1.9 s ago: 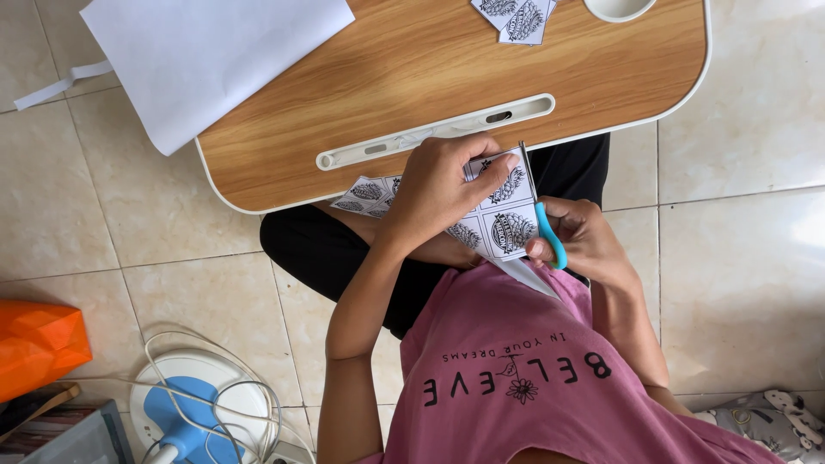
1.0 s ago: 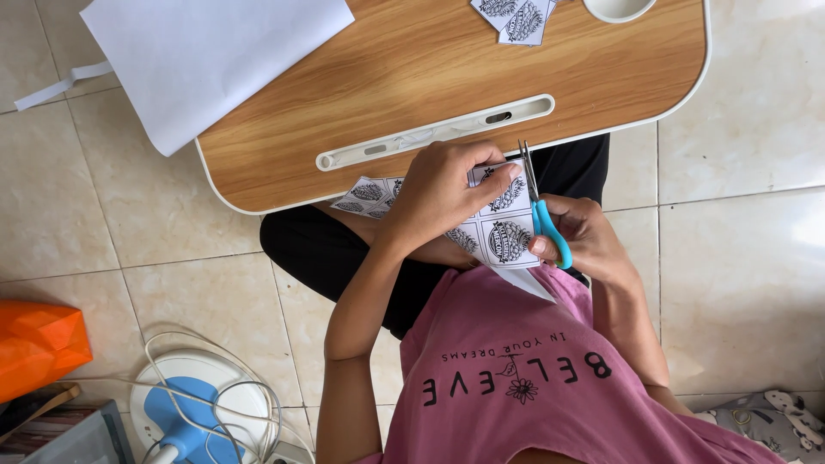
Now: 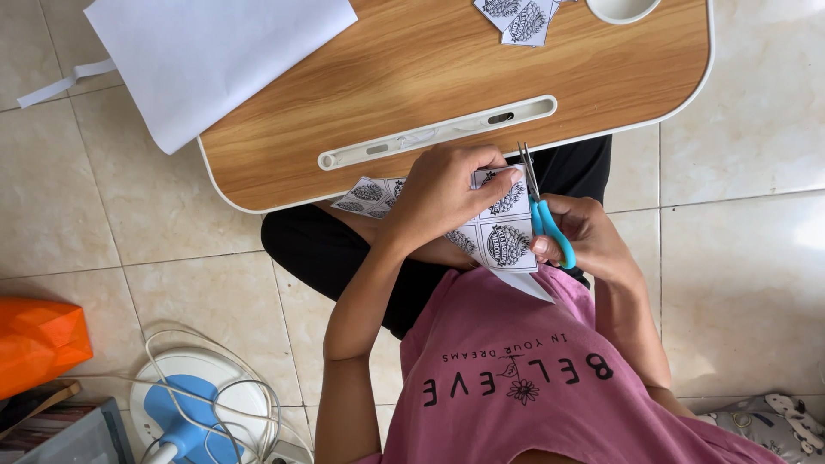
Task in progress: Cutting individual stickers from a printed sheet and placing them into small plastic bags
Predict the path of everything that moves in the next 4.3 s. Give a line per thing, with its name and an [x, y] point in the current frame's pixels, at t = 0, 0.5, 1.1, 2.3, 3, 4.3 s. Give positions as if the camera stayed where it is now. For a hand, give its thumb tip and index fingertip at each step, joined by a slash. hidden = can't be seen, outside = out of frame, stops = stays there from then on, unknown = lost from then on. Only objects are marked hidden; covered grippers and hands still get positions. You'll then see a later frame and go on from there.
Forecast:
printed sticker sheet: [485, 224] [483, 225] [480, 225] [344, 9] [329, 10] [367, 17]
blue-handled scissors: [539, 213] [540, 211] [539, 207] [713, 114] [495, 183] [483, 225]
left hand: [509, 175]/[499, 186] [510, 176]/[498, 187] [504, 175]/[492, 186] [263, 154]/[268, 132] [388, 193]/[405, 191] [298, 95]/[309, 122]
right hand: [530, 248]/[538, 243] [533, 248]/[540, 243] [530, 240]/[536, 236] [711, 118]/[677, 112] [484, 212]/[475, 202] [494, 248]/[474, 210]

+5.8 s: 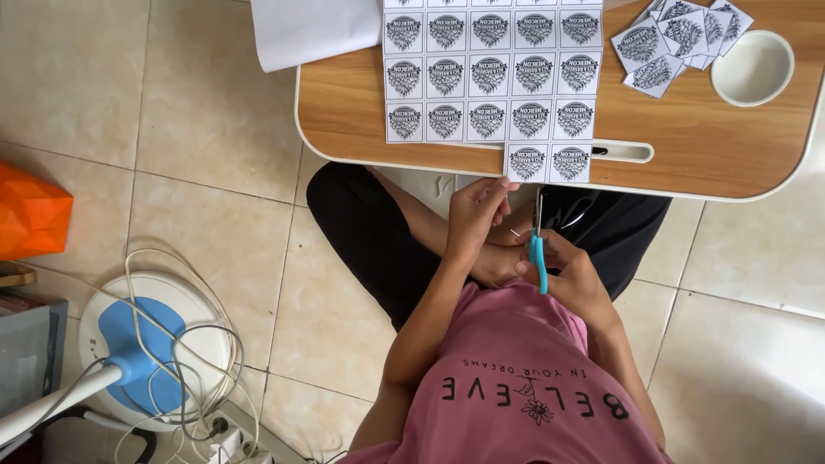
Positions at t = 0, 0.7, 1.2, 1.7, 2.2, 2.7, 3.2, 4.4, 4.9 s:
printed sticker sheet: [491, 58] [490, 69] [503, 83] [499, 85] [495, 88] [495, 89] [491, 93] [494, 100] [493, 101]
blue-handled scissors: [538, 242] [534, 249] [547, 250] [548, 256] [552, 253] [551, 251] [538, 248] [532, 239] [532, 237]
left hand: [506, 182]/[515, 187] [519, 191]/[521, 186] [529, 204]/[532, 204] [536, 202]/[541, 203] [536, 196]/[538, 199] [534, 198]/[534, 200] [525, 205]/[528, 204] [524, 212]/[524, 209] [524, 211]/[523, 209]
right hand: [510, 269]/[515, 243] [515, 273]/[513, 254] [527, 270]/[528, 252] [529, 279]/[530, 264] [532, 274]/[533, 257] [531, 271]/[532, 254] [521, 271]/[521, 256] [517, 264]/[517, 250] [518, 262]/[517, 249]

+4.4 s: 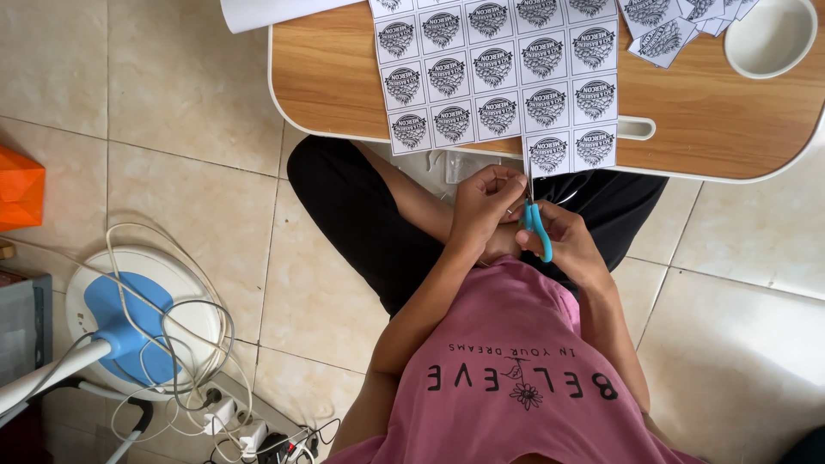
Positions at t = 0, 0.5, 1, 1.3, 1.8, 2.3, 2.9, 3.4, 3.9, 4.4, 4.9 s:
printed sticker sheet: [494, 57] [493, 59] [492, 62] [492, 64] [493, 66] [494, 68] [491, 69] [491, 73] stops

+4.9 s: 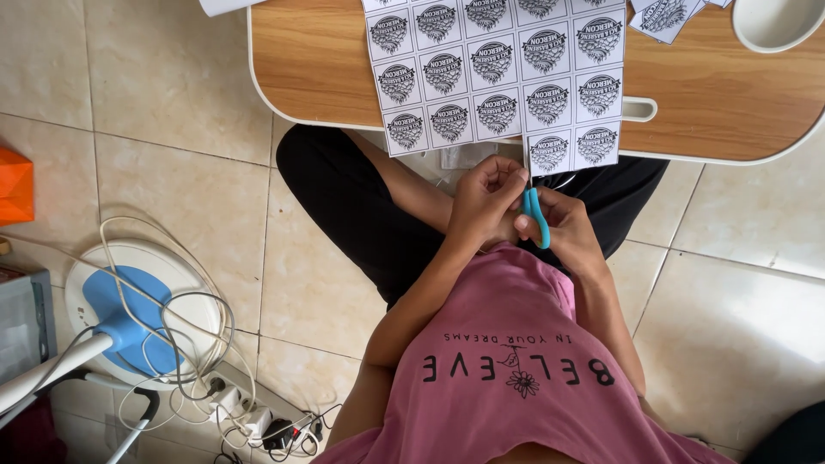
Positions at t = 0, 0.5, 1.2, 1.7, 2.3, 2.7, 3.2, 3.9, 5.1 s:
printed sticker sheet: [492, 55] [491, 56] [494, 62] [493, 57] [468, 47] [474, 49] [432, 48] [421, 54] [477, 83]
blue-handled scissors: [531, 195] [530, 193] [532, 194] [531, 192] [523, 206] [521, 208] [532, 208] [551, 180] [578, 150]
left hand: [527, 176]/[527, 178] [524, 177]/[525, 177] [526, 182]/[526, 181] [524, 182]/[525, 181] [460, 142]/[481, 159] [470, 126]/[471, 145] [454, 116]/[455, 141] [426, 186]/[421, 171] [464, 190]/[479, 209]
right hand: [514, 219]/[518, 215] [510, 223]/[515, 213] [513, 219]/[517, 215] [514, 221]/[517, 208] [511, 241]/[511, 218] [513, 246]/[501, 221] [521, 247]/[508, 218] [535, 203]/[523, 191] [560, 162]/[553, 175]

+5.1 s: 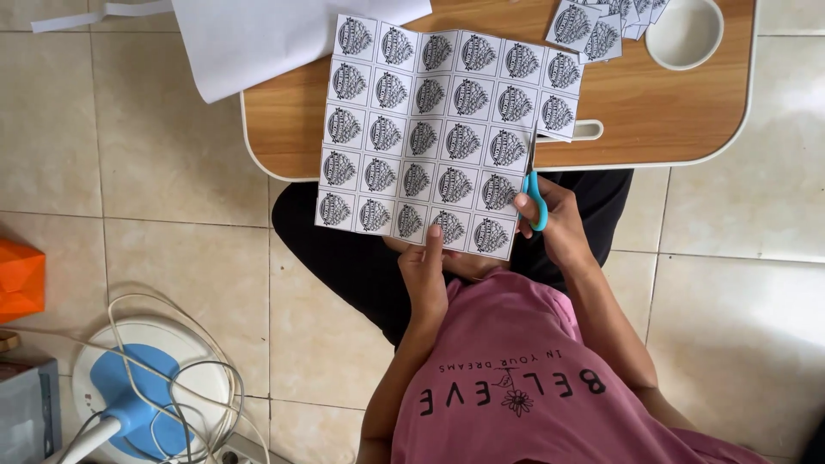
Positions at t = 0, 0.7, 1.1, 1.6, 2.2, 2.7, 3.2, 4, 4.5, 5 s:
printed sticker sheet: [436, 137] [441, 153] [433, 151] [383, 132] [381, 129] [374, 131] [405, 136] [403, 135] [406, 134] [435, 112]
blue-handled scissors: [531, 182] [536, 178] [529, 186] [534, 206] [564, 187] [525, 188] [560, 157] [549, 154] [562, 162] [609, 210]
left hand: [438, 228]/[455, 244] [446, 238]/[465, 266] [437, 244]/[456, 260] [345, 227]/[307, 236] [488, 202]/[453, 137] [440, 198]/[427, 155] [465, 222]/[453, 173] [469, 223]/[457, 175] [470, 223]/[458, 176] [464, 214]/[473, 181]
right hand: [517, 194]/[515, 205] [517, 196]/[523, 207] [518, 207]/[516, 211] [520, 232]/[514, 219] [549, 209]/[537, 195] [501, 209]/[495, 191] [498, 171]/[532, 131] [493, 173]/[512, 147] [513, 172]/[532, 157] [552, 211]/[580, 184]

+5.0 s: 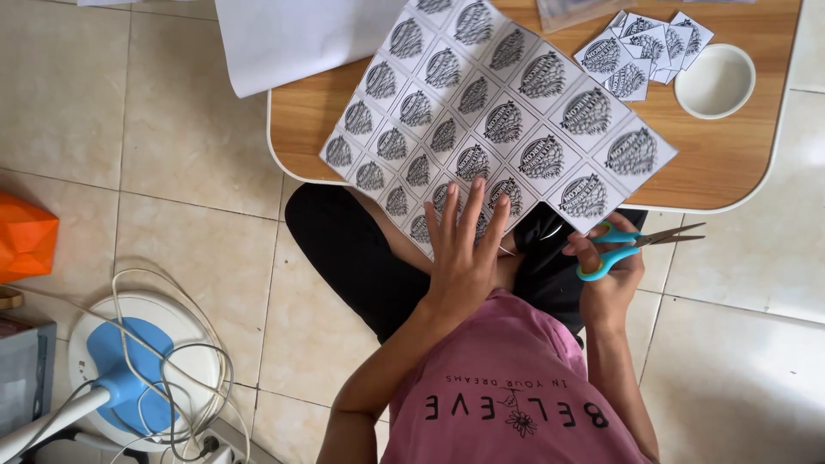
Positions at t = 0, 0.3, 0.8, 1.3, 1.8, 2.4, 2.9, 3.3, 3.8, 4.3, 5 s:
printed sticker sheet: [477, 124] [489, 110] [390, 29] [394, 16] stops
blue-handled scissors: [634, 244] [649, 239] [515, 267] [532, 239] [566, 227] [557, 214] [521, 192] [550, 188] [550, 158] [530, 110] [427, 40]
left hand: [491, 228]/[508, 196] [445, 192]/[488, 182] [277, 96]/[334, 13] [464, 211]/[454, 183] [566, 278]/[541, 247] [546, 257]/[539, 238] [472, 206]/[476, 197] [515, 215]/[515, 212] [485, 151]/[483, 141] [509, 164]/[503, 146] [411, 77]/[402, 57]
right hand: [577, 236]/[608, 213] [595, 242]/[625, 216] [524, 285]/[510, 237] [507, 258]/[519, 217] [528, 249]/[544, 219] [524, 243]/[561, 186] [526, 243]/[556, 196] [528, 248]/[561, 192] [590, 210]/[589, 183] [544, 197]/[559, 142] [589, 87]/[584, 70]

